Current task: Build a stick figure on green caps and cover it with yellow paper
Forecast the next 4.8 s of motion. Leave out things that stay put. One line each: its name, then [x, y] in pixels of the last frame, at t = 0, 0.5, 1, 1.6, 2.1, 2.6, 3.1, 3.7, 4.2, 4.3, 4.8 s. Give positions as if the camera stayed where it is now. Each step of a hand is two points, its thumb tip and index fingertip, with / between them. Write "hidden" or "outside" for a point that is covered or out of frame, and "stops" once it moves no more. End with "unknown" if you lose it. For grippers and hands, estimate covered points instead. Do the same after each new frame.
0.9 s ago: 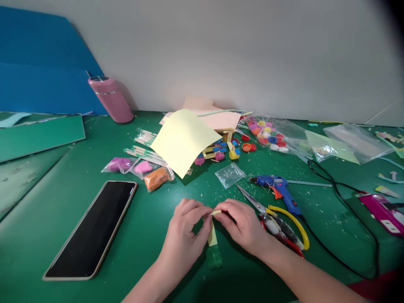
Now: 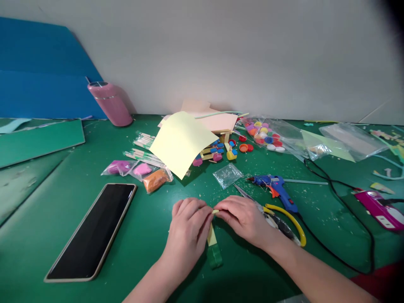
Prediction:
right hand: [218, 214]/[212, 214] [218, 212]/[216, 216] [214, 207]/[221, 220] [220, 200]/[220, 206] [216, 215]/[211, 210] [216, 216]/[212, 212] [209, 207]/[215, 219] [217, 196]/[212, 212] [212, 219]/[207, 215] stops

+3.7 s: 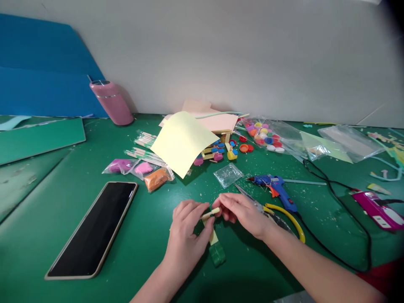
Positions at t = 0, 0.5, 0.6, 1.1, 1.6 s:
right hand: [219, 195]/[213, 211] [214, 217]/[209, 213] stops

